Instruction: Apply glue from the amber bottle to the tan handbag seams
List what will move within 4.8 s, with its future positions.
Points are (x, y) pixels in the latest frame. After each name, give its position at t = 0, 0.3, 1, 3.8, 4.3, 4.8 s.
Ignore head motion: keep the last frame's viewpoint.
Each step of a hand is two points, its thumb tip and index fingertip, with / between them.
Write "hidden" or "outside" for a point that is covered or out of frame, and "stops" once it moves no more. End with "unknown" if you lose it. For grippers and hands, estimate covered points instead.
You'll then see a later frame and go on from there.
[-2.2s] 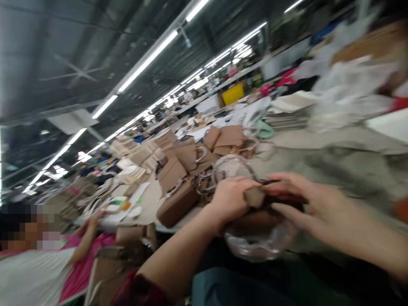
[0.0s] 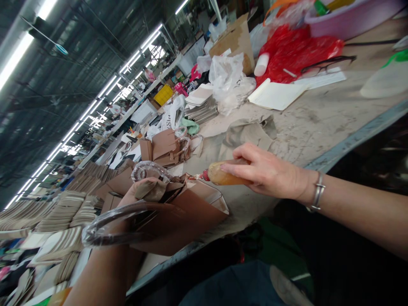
amber glue bottle: (226, 173) (229, 176) (227, 174) (240, 182) stops
right hand: (241, 171)/(222, 170) (246, 175)/(228, 175) (246, 173)/(227, 173) (255, 181)/(233, 177) (256, 182)/(233, 179) (256, 180)/(232, 174)

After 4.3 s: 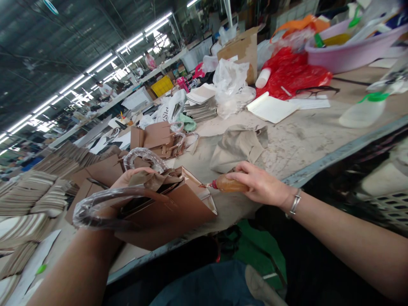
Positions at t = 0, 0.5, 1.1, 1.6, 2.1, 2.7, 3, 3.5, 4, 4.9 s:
tan handbag with plastic-wrapped handles: hidden hidden (166, 211) (166, 211) (166, 211) (167, 209) (168, 213) (172, 221) (171, 220) (173, 215)
right hand: (245, 185)/(225, 180) (245, 184)/(225, 175) (243, 185)/(224, 177) (244, 186)/(226, 181) (246, 186)/(228, 180) (245, 186)/(227, 178) (237, 190)/(227, 181) (234, 190)/(227, 180) (235, 189)/(227, 179) (238, 188)/(231, 177)

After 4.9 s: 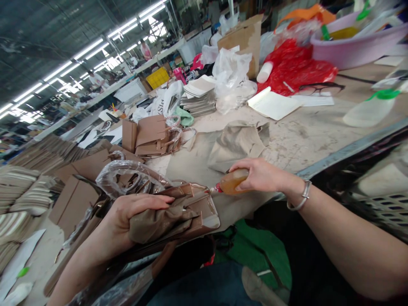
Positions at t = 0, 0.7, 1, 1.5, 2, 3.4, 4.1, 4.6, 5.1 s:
left hand: (161, 222)/(172, 210) (161, 222)/(172, 211) (159, 223)/(171, 210) (161, 222)/(170, 208) (161, 223)/(172, 209) (164, 224)/(174, 211) (166, 224)/(176, 214) (167, 226)/(176, 213) (168, 229)/(175, 218)

